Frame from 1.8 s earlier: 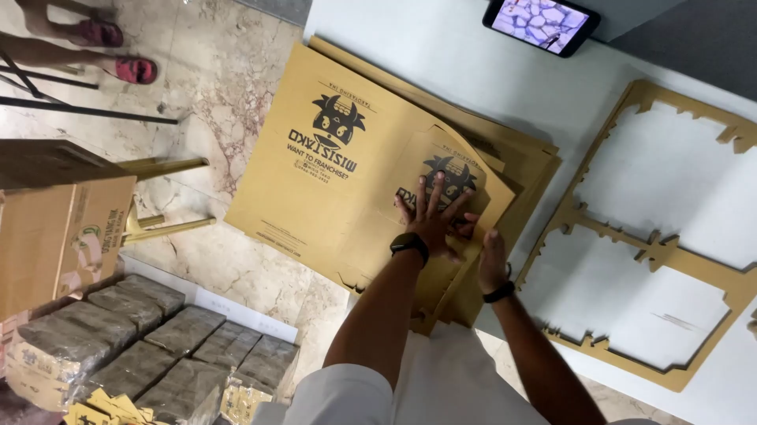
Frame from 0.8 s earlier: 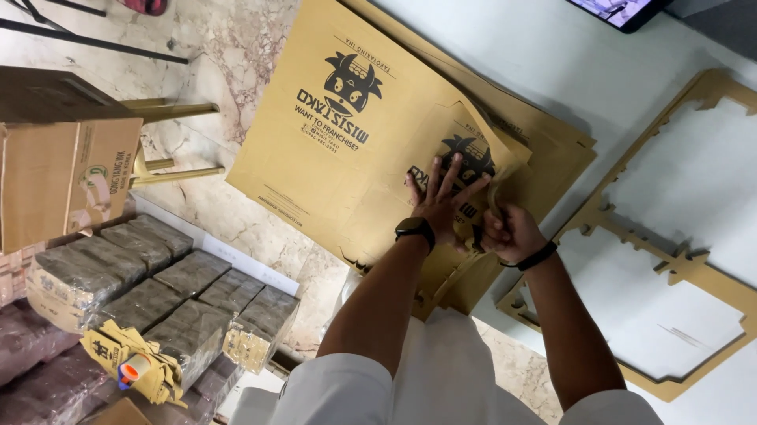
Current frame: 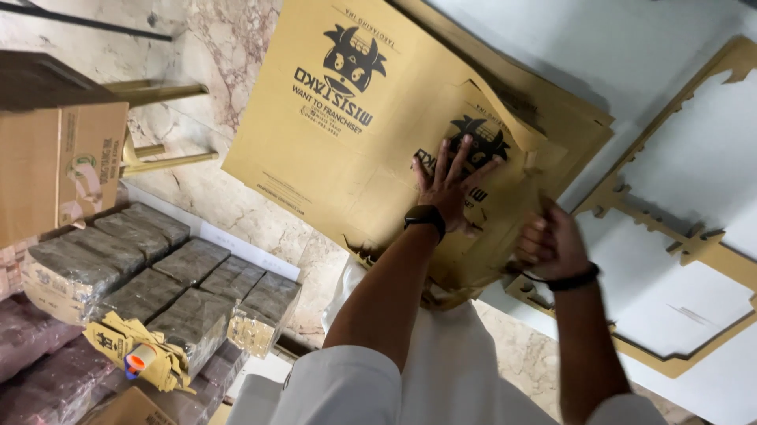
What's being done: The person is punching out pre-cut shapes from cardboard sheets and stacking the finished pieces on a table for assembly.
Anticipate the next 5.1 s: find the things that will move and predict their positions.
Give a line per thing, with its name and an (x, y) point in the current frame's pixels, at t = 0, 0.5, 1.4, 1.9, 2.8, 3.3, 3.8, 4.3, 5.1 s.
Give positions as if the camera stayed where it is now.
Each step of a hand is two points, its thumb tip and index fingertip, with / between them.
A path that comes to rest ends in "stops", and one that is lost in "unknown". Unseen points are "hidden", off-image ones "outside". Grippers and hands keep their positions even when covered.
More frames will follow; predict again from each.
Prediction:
printed cardboard sheets with a cut-out frame: (386, 136) (389, 135) (357, 155) (368, 157) (370, 125) (352, 134) (350, 120) (288, 138) (320, 202)
bunch of die-cut cardboard box blanks: (450, 191) (450, 191) hidden hidden (445, 180) (432, 185) (432, 179) (431, 178) (433, 185)
left hand: (475, 237)/(497, 161) (471, 232)/(496, 161) (444, 95)/(478, 40) (443, 95)/(452, 71) (405, 141)/(420, 120) (379, 140)/(371, 145) (360, 119)/(377, 125) (281, 162)/(282, 155) (328, 210)/(310, 211)
right hand: (543, 192)/(543, 227) (537, 184)/(528, 184) (427, 193)/(446, 187) (483, 222)/(497, 215) (409, 148)/(398, 183) (392, 187)/(393, 196) (382, 164)/(395, 194) (382, 164)/(422, 139) (344, 209)/(349, 238)

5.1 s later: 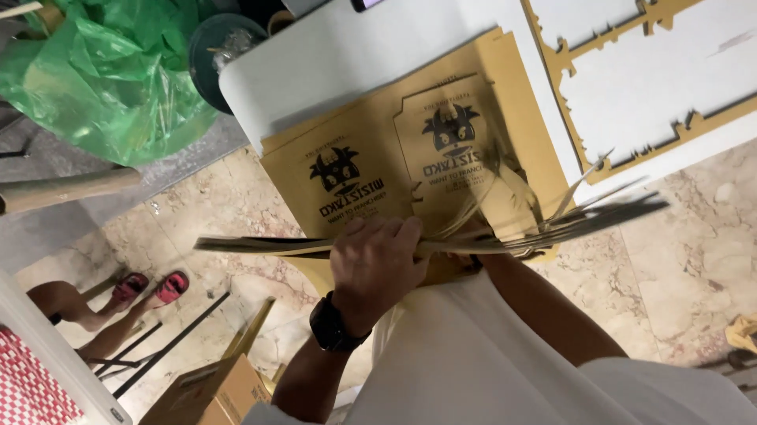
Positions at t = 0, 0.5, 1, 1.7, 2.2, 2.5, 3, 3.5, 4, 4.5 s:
printed cardboard sheets with a cut-out frame: (408, 246) (396, 199) (397, 197) (410, 208) (408, 207) (405, 206) (406, 214) (409, 214) (403, 218) (413, 209)
bunch of die-cut cardboard box blanks: (457, 171) (466, 193) (459, 185) (469, 181) stops
left hand: (417, 237)/(408, 247) (405, 139)/(395, 113) (419, 303)/(425, 304) (447, 287)/(447, 292) (435, 284)/(438, 282) (445, 284)/(458, 308) (443, 289)/(443, 290) (478, 270)/(475, 270) (472, 273)/(472, 285) (441, 279)/(450, 281)
right hand: (426, 247)/(451, 260) (419, 249)/(449, 261) (418, 255)/(449, 264) (450, 262)/(481, 260) (449, 264)/(477, 261) (458, 262)/(472, 263) (457, 262)/(472, 264) (456, 287)/(487, 277) (454, 279)/(477, 288) (460, 266)/(484, 267)

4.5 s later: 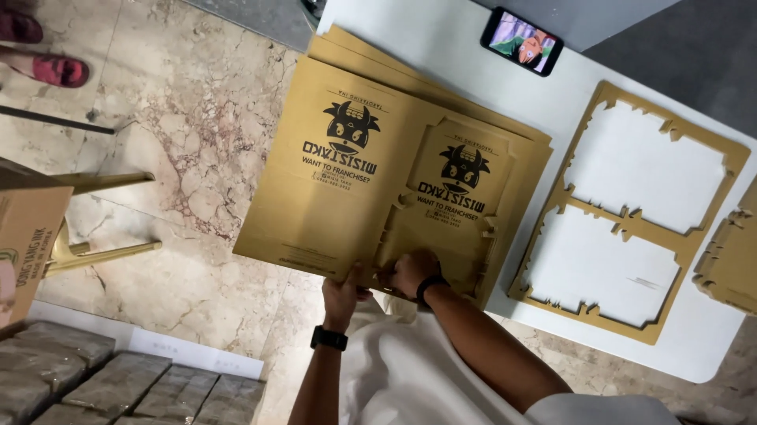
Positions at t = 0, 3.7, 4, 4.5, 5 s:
left hand: (357, 264)/(358, 274) (326, 266)/(334, 275) (339, 261)/(357, 286) (435, 314)/(429, 301) (447, 309)/(445, 303)
right hand: (382, 266)/(399, 281) (534, 119)/(550, 112) (487, 289)/(507, 278) (473, 300)/(475, 298) (487, 306)/(478, 304)

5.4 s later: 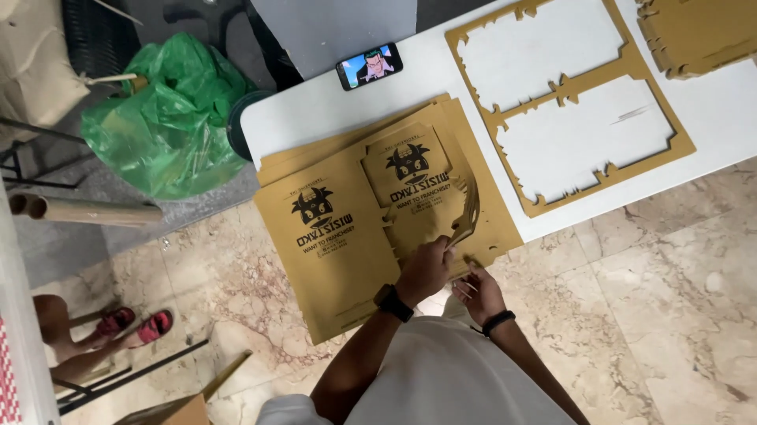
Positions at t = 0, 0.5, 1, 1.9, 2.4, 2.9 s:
printed cardboard sheets with a cut-out frame: (373, 224) (364, 226) (369, 226) (380, 184) (388, 207) (396, 229)
bunch of die-cut cardboard box blanks: (479, 218) (470, 214) (475, 207) outside outside (698, 2)
left hand: (452, 251)/(450, 251) (429, 244)/(427, 245) (423, 245)/(423, 249) (460, 261)/(468, 243) unknown
right hand: (467, 261)/(464, 267) (458, 254)/(472, 263) (498, 241)/(515, 237) outside outside (734, 45)/(738, 60)

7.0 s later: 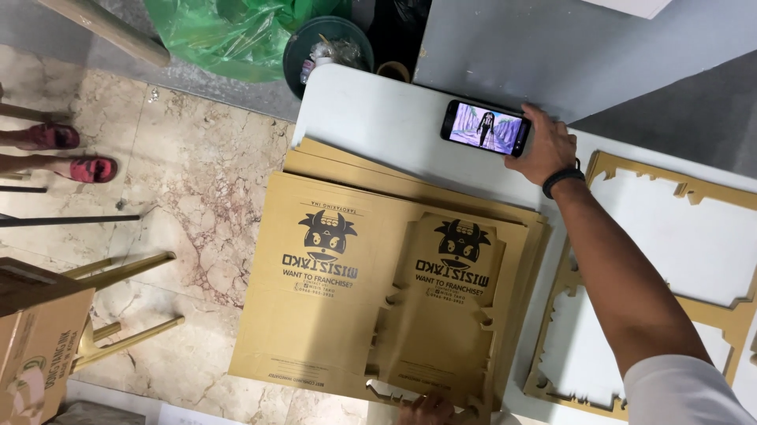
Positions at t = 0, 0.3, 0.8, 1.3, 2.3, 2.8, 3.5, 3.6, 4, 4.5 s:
printed cardboard sheets with a cut-out frame: (381, 289) (380, 298) (379, 298) (383, 294) (382, 307) (384, 297) (382, 341) (383, 355) (390, 317) (379, 300)
left hand: (442, 409)/(443, 409) (453, 400)/(445, 399) (443, 416)/(447, 407) (443, 422)/(450, 415) outside outside/(454, 415) outside/(430, 415) outside/(420, 424) outside (319, 338)/(306, 318)
right hand: (505, 159)/(525, 108) (523, 185)/(546, 151) (524, 380)/(525, 365) (491, 396)/(486, 385) (479, 412)/(488, 405) (490, 419)/(485, 412) outside outside outside/(494, 419) (472, 411)/(489, 399)

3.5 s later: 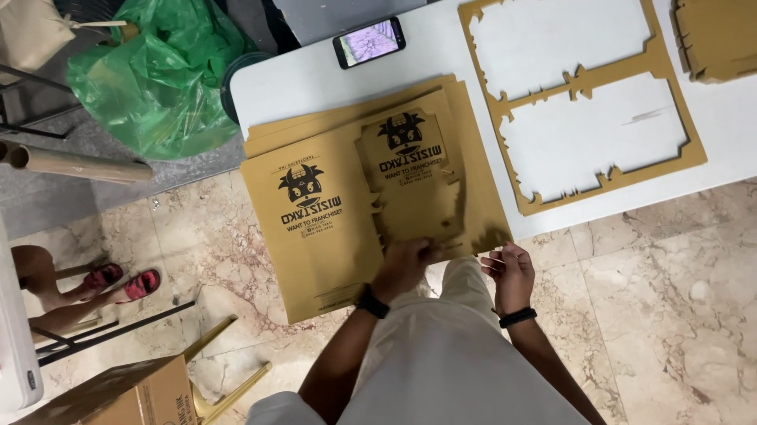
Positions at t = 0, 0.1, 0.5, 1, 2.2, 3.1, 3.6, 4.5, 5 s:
left hand: (443, 253)/(436, 248) (431, 249)/(424, 250) (469, 259)/(466, 257) (331, 248)/(313, 237) (306, 291)/(281, 281) (303, 294)/(281, 282) (302, 294)/(280, 283) (300, 291)/(279, 280) (374, 235)/(375, 233)
right hand: (506, 249)/(504, 247) (503, 256)/(503, 252) (517, 237)/(496, 233) (481, 242)/(492, 228) (488, 263)/(478, 234) (491, 262)/(482, 229) (493, 269)/(483, 224) (492, 261)/(481, 234) (493, 259)/(483, 233)

